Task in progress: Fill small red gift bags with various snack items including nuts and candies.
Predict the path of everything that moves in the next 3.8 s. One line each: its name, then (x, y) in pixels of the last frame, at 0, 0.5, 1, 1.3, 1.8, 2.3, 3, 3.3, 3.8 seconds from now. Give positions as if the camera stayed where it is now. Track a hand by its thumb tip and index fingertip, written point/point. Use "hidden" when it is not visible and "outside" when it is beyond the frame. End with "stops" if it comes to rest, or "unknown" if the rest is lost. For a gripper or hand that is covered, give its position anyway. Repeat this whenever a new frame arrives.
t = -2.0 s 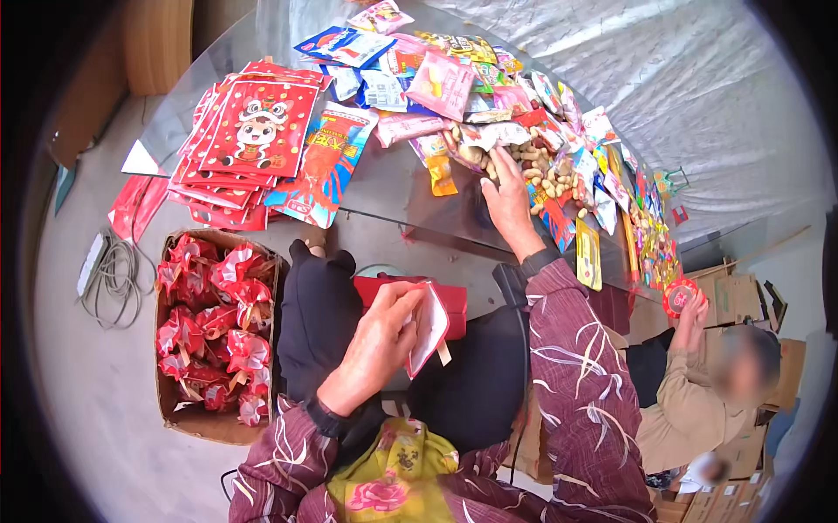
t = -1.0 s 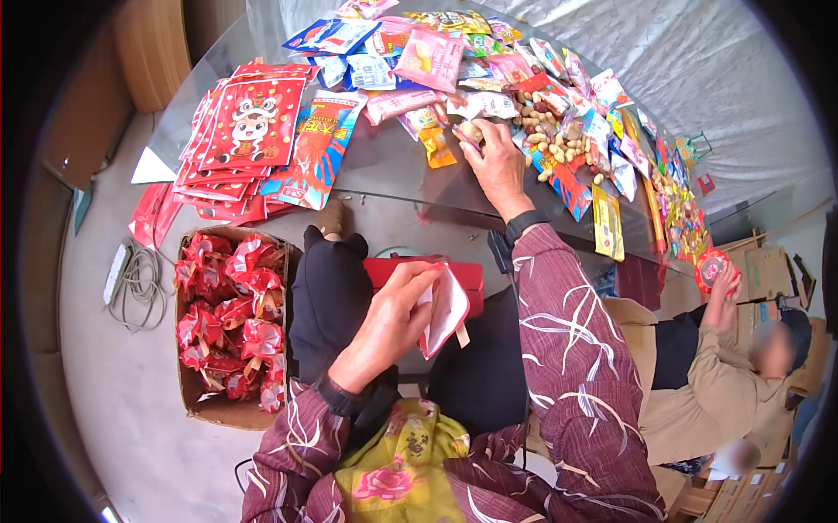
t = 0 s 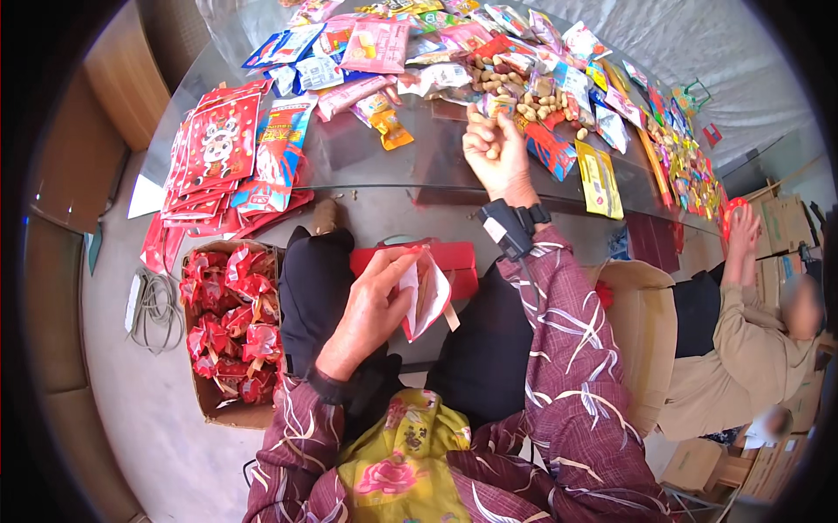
red drawstring gift bag: (424, 293) (426, 293) (423, 322) (427, 317) (419, 308) (415, 297) stops
handful of peanuts: (484, 136) (498, 264) (474, 323) (468, 330) hidden hidden hidden hidden hidden
purple and yellow candy packet: (496, 106) (470, 221) (438, 305) hidden hidden hidden hidden hidden hidden
left hand: (406, 292)/(417, 254) (410, 291)/(421, 251) (409, 314)/(417, 267) (407, 319)/(416, 271) (398, 314)/(405, 268) (390, 310)/(401, 264) (390, 302)/(403, 286) (399, 328)/(410, 317) (400, 324)/(407, 318)
right hand: (501, 109)/(484, 111) (485, 228)/(467, 227) (444, 313)/(444, 294) (449, 305)/(440, 293) (464, 276)/(430, 272) (431, 277)/(442, 271) (508, 218)/(506, 210) (510, 159)/(513, 135) (487, 137)/(488, 125)

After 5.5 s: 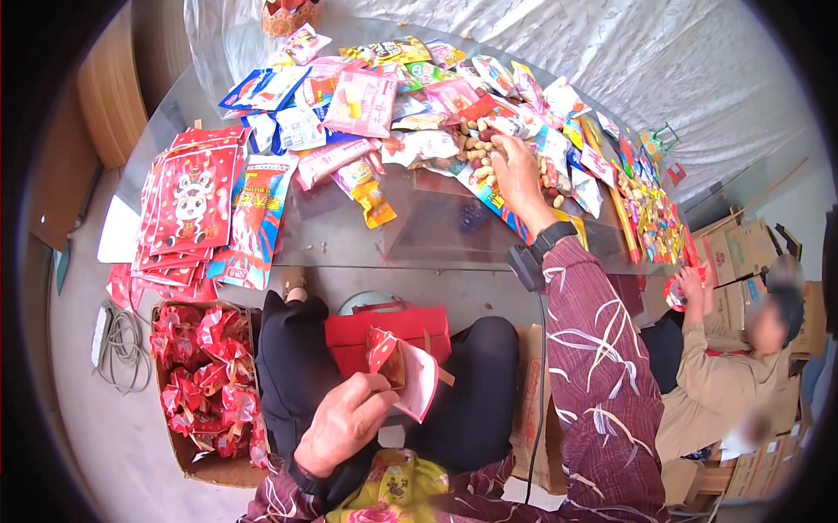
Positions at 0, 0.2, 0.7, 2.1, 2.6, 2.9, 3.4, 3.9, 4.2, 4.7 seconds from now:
small bunch of nuts and candies: hidden hidden (488, 146) (477, 187) hidden hidden hidden hidden hidden hidden
single peanut in shell: hidden hidden hidden (455, 250) (446, 234) (455, 217) (443, 360) hidden hidden hidden
right hand: (492, 156)/(491, 138) (476, 150)/(479, 129) (488, 155)/(489, 143) (472, 193)/(471, 186) (449, 237)/(448, 227) (454, 219)/(453, 210) (444, 352)/(440, 345) (442, 369)/(438, 363) (473, 359)/(469, 354) (519, 320)/(515, 312)

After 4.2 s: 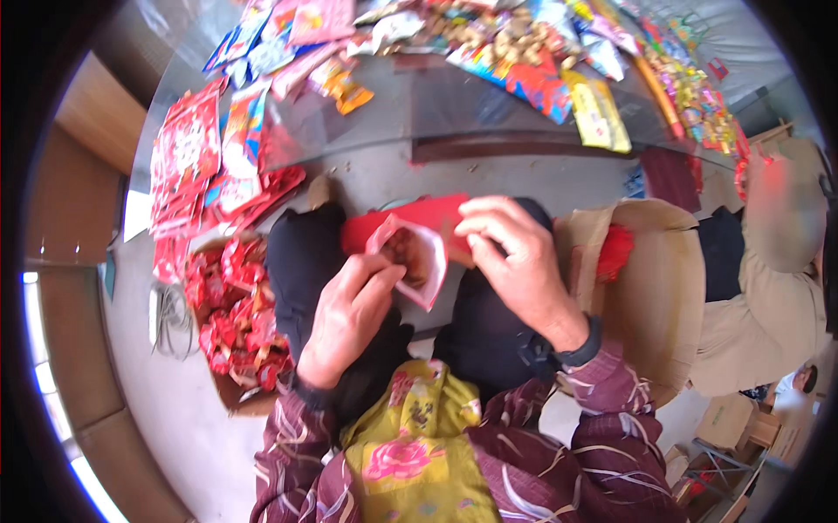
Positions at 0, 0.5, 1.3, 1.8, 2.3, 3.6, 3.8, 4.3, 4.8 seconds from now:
red drawstring gift bag: (411, 259) (409, 263) (411, 263) (411, 267) (405, 268) (398, 264) (391, 268) (392, 270) (404, 251)
round snack in clear purple-edged wrapper: hidden (551, 37) (551, 37) (551, 37) (551, 37) (493, 167) (414, 262) hidden hidden
left hand: (382, 293)/(396, 273) (401, 298)/(399, 284) (408, 300)/(393, 292) (406, 307)/(392, 299) (402, 314)/(386, 302) (395, 297)/(379, 290) (384, 295)/(371, 293) (378, 294)/(376, 286) (361, 280)/(380, 263)
right hand: (475, 236)/(467, 229) (536, 194)/(529, 183) (562, 100)/(560, 84) (588, 86)/(584, 73) (576, 68)/(576, 47) (531, 164)/(523, 156) (451, 262)/(436, 257) (467, 285)/(459, 280) (468, 284)/(461, 274)

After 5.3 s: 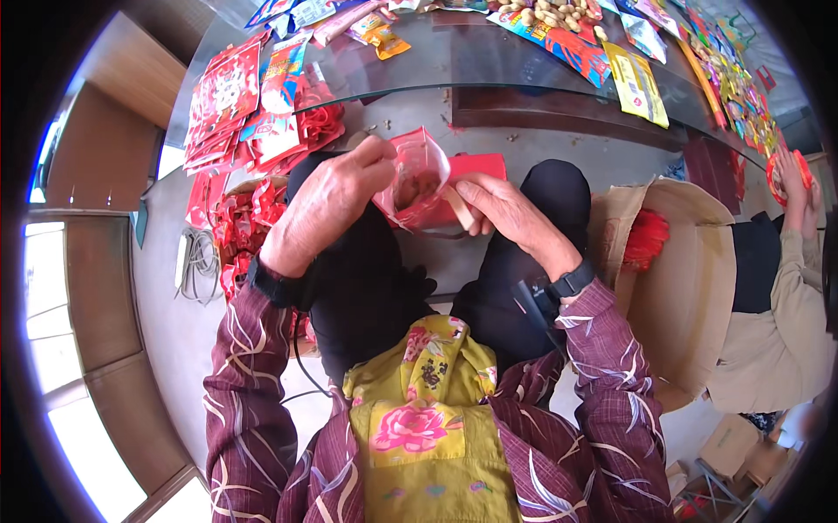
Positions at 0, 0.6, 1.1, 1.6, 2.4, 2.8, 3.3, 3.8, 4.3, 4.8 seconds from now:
red drawstring gift bag: (416, 183) (412, 196) (397, 192) (404, 180) (405, 176) (417, 176) (410, 179) (409, 190) (415, 193) (423, 194)
left hand: (375, 185)/(385, 177) (396, 232)/(400, 227) (409, 212)/(433, 244) (426, 190)/(448, 204) (425, 193)/(445, 207) (421, 189)/(437, 202) (419, 188)/(435, 202) (415, 193)/(429, 196) (422, 199)/(438, 197) (431, 203)/(442, 210)
right hand: (461, 183)/(451, 196) (434, 196)/(418, 225) (447, 195)/(423, 224) (427, 224)/(405, 252) (418, 242)/(423, 273) (423, 299)/(444, 314) (436, 211)/(433, 199) (410, 243)/(417, 247) (419, 248)/(427, 254) (445, 198)/(440, 178)

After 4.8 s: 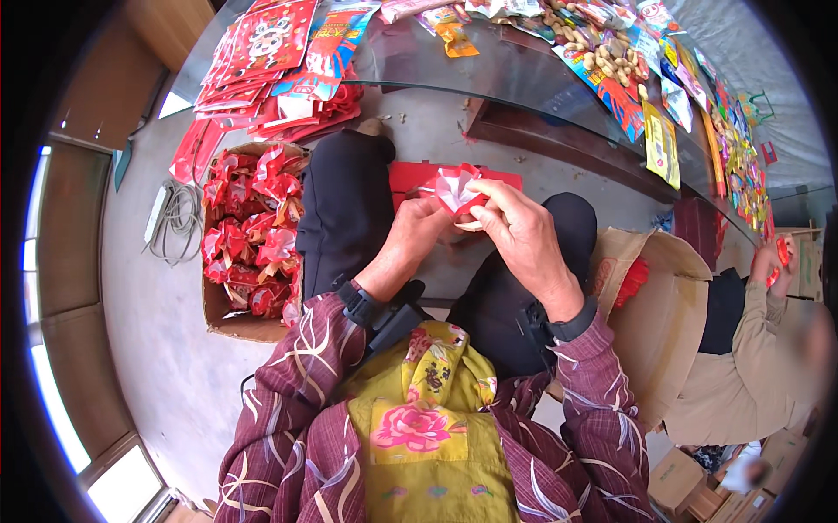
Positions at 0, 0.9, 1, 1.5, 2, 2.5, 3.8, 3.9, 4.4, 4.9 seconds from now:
red drawstring gift bag: (454, 200) (450, 194) (450, 197) (456, 187) (456, 182) (455, 181) (461, 186) (460, 187) (466, 193) (469, 209)
left hand: (455, 210)/(464, 218) (452, 200)/(467, 213) (452, 203)/(467, 216) (452, 195)/(458, 204) (446, 183)/(456, 185) (441, 181)/(451, 178) (455, 195)/(457, 189) (456, 194)/(458, 192) (461, 198)/(464, 198) (464, 216)/(474, 213)
right hand: (482, 210)/(482, 190) (448, 230)/(439, 236) (450, 236)/(441, 243) (470, 222)/(465, 219) (476, 198)/(465, 192) (474, 190)/(465, 180) (469, 199)/(473, 199) (469, 198)/(475, 199) (482, 189)/(480, 197) (486, 200)/(484, 203)

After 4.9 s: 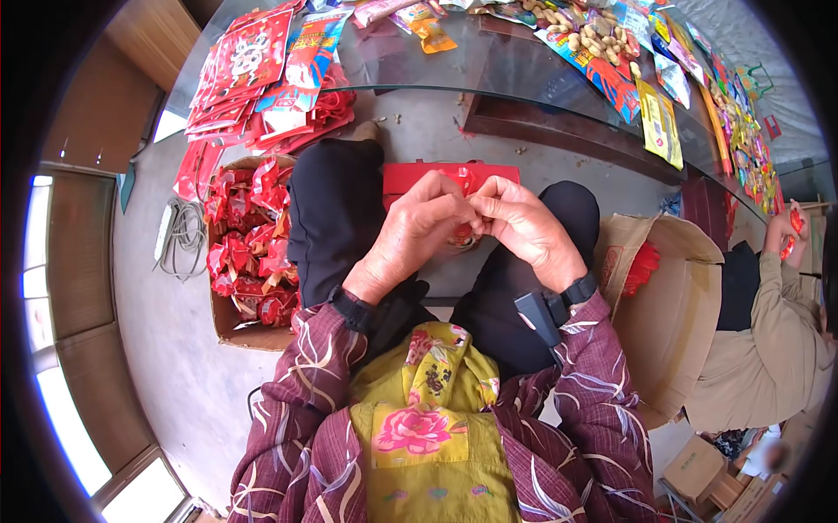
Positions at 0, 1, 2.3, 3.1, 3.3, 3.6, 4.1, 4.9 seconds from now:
red drawstring gift bag: (461, 207) (453, 223) (452, 211) (454, 193) stops
left hand: (457, 215)/(466, 211) (455, 195)/(454, 206) (420, 173)/(425, 175) (419, 175)/(424, 179) (405, 169)/(418, 168) (422, 186)/(429, 186) (440, 191)/(443, 182) (426, 178)/(427, 184)
right hand: (478, 196)/(477, 199) (470, 203)/(476, 204) (491, 213)/(483, 213) (468, 208)/(464, 214) (470, 210)/(464, 212) (473, 207)/(467, 209) (466, 209)/(462, 212) (484, 198)/(473, 207)

